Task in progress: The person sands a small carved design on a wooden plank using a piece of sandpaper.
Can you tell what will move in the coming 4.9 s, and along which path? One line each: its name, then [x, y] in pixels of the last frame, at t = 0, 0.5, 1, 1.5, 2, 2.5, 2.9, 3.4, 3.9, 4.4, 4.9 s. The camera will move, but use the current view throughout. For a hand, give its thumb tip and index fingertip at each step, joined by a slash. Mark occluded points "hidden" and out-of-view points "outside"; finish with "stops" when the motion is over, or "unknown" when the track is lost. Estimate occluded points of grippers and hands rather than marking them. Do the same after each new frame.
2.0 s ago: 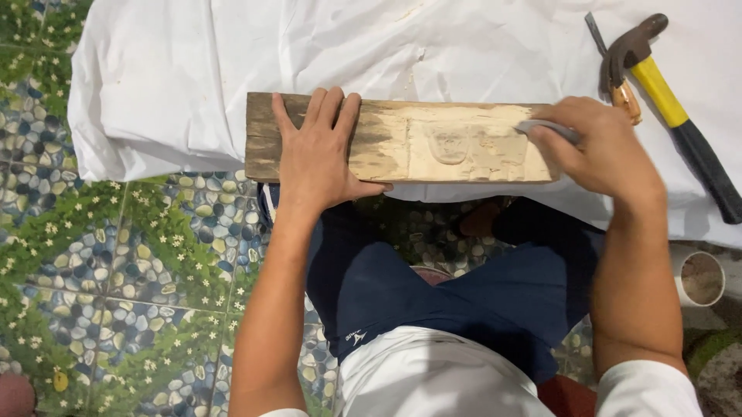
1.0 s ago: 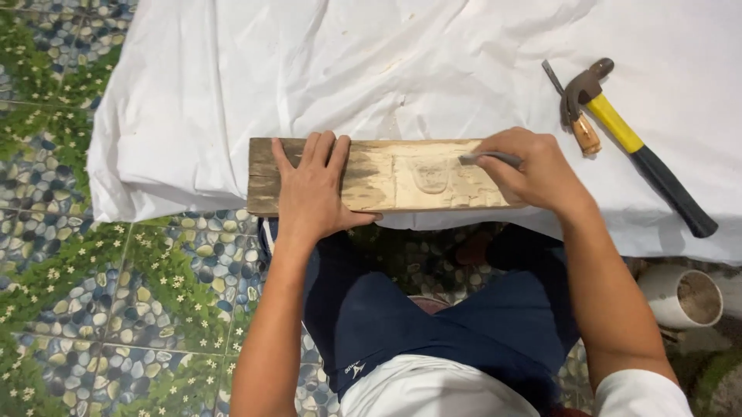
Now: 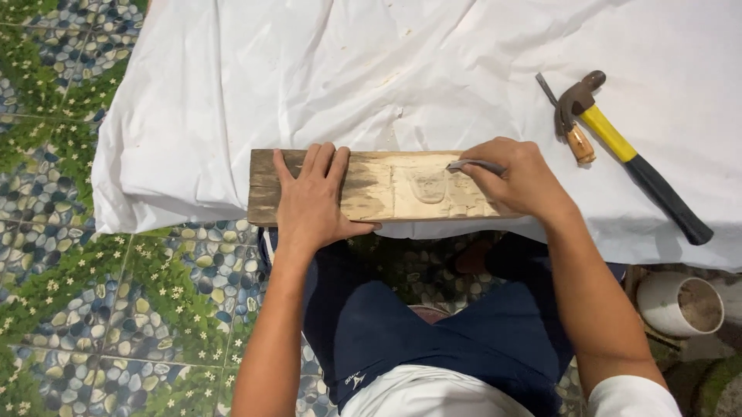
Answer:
folded gray sandpaper: [475, 166] [483, 174] [477, 176] [467, 179] [469, 176] [464, 169] [459, 164] [472, 167] [462, 165] [471, 169] [456, 173]
left hand: [367, 228]/[346, 152] [368, 232]/[347, 153] [374, 151]/[351, 149] [359, 140]/[351, 149] [409, 228]/[407, 161] [415, 225]/[396, 148] [417, 222]/[396, 149] [416, 225]/[396, 152] [419, 226]/[393, 149] stops
right hand: [471, 172]/[464, 161] [477, 180]/[468, 168] [471, 179]/[462, 170] [462, 181]/[455, 175] [463, 177]/[457, 170] [460, 170]/[453, 163] [458, 169]/[451, 163] [468, 173]/[459, 165] [463, 172]/[455, 162] [472, 175]/[461, 165] [463, 175]/[453, 169]

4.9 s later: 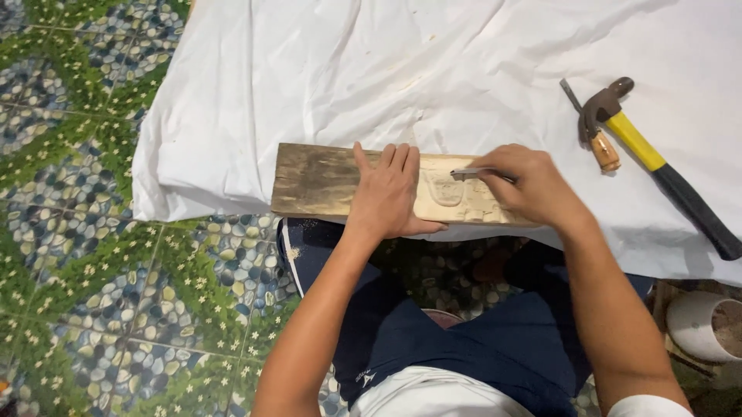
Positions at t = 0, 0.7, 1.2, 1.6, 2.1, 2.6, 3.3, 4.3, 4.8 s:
folded gray sandpaper: [480, 174] [485, 188] [477, 189] [485, 193] [514, 195] [501, 196] [511, 194] [510, 189] [524, 186]
carved wooden plank: [406, 186] [413, 199] [402, 206] [407, 207] [413, 204] [408, 205] [407, 207] [415, 199] [417, 195]
left hand: [437, 225]/[414, 152] [437, 238]/[419, 164] [447, 241]/[412, 166] [452, 243]/[416, 167] [451, 246]/[419, 169] [447, 246]/[418, 171] [451, 245]/[419, 173] [455, 244]/[421, 167] [457, 238]/[422, 159]
right hand: [488, 176]/[478, 169] [487, 194]/[481, 180] [490, 195]/[478, 178] [496, 197]/[487, 182] [516, 198]/[507, 183] [511, 199]/[499, 184] [515, 196]/[514, 182] [520, 194]/[514, 178] [528, 190]/[526, 179]

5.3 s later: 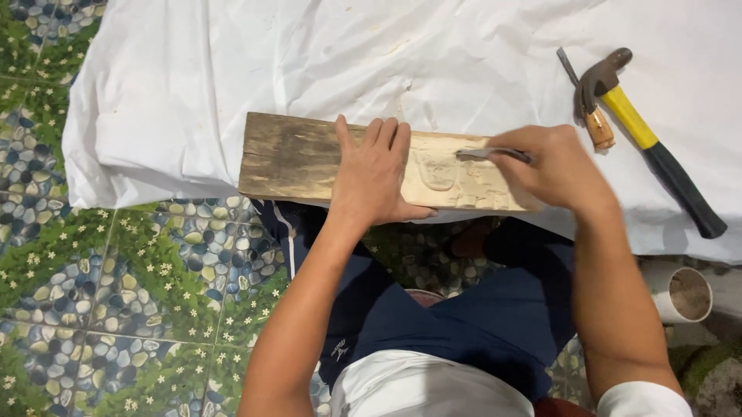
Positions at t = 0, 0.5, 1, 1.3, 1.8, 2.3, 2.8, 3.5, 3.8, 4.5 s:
folded gray sandpaper: [492, 154] [509, 155] [500, 158] [501, 157] [507, 157] [508, 157] [513, 156] [520, 162] [513, 159] [516, 157]
right hand: [503, 161]/[498, 143] [513, 162]/[511, 147] [510, 163]/[504, 145] [512, 164]/[506, 145] [517, 163]/[516, 150] [514, 162]/[513, 147] [525, 167]/[526, 145] [524, 166]/[523, 148] stops

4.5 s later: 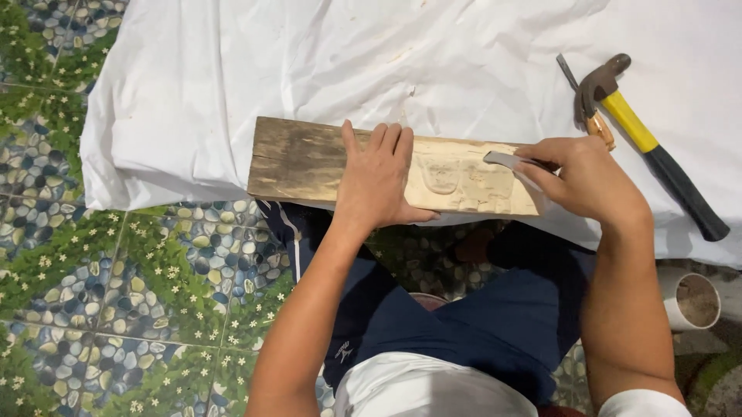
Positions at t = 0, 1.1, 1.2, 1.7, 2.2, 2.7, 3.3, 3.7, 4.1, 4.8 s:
folded gray sandpaper: [516, 161] [505, 154] [499, 156] [513, 157] [499, 159] [512, 159] [515, 163] [515, 162] [504, 163] [501, 160]
right hand: [519, 168]/[518, 150] [508, 161]/[504, 145] [502, 163]/[498, 149] [517, 165]/[512, 147] [505, 165]/[499, 151] [516, 165]/[514, 151] [521, 169]/[520, 155] [521, 168]/[519, 152] [513, 169]/[509, 153] [508, 168]/[505, 153]

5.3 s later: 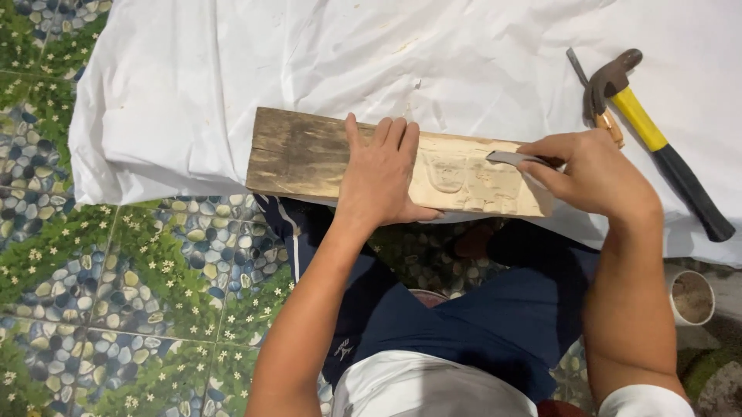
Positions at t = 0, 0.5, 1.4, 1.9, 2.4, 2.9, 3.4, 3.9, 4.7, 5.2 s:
folded gray sandpaper: [519, 159] [507, 164] [506, 171] [516, 174] [498, 172] [514, 177] stops
carved wooden plank: [400, 167] [399, 171] [398, 177] stops
left hand: [439, 215]/[407, 127] [439, 220]/[407, 133] [436, 225]/[407, 139] stops
right hand: [523, 166]/[521, 149] [513, 170]/[507, 154] [515, 175]/[511, 158] [520, 178]/[520, 165] [505, 177]/[501, 162] [518, 181]/[517, 165] [506, 182]/[506, 168] [509, 178]/[507, 164] [507, 179]/[508, 165] [510, 178]/[511, 168]

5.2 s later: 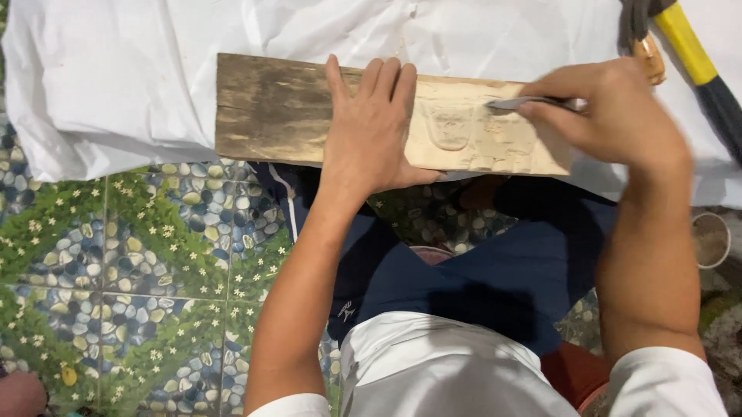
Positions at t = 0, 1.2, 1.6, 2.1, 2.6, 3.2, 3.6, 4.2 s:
folded gray sandpaper: [531, 104] [513, 82] [508, 71] [489, 75] [470, 63] [487, 87] [475, 81] [488, 80]
carved wooden plank: [392, 118] [392, 106] [385, 100] [373, 98] [362, 94] [366, 103] stops
left hand: [436, 173]/[401, 71] [430, 160]/[404, 61] [423, 155]/[395, 52] [407, 154]/[381, 48] [400, 150]/[374, 41] [394, 157]/[375, 47] [396, 156]/[383, 49] [394, 153]/[377, 44]
right hand: [532, 110]/[533, 96] [514, 93]/[508, 76] [507, 81]/[497, 67] [495, 81]/[483, 71] [472, 77]/[462, 61] [490, 89]/[485, 69] [475, 87]/[475, 67] [489, 83]/[486, 68]

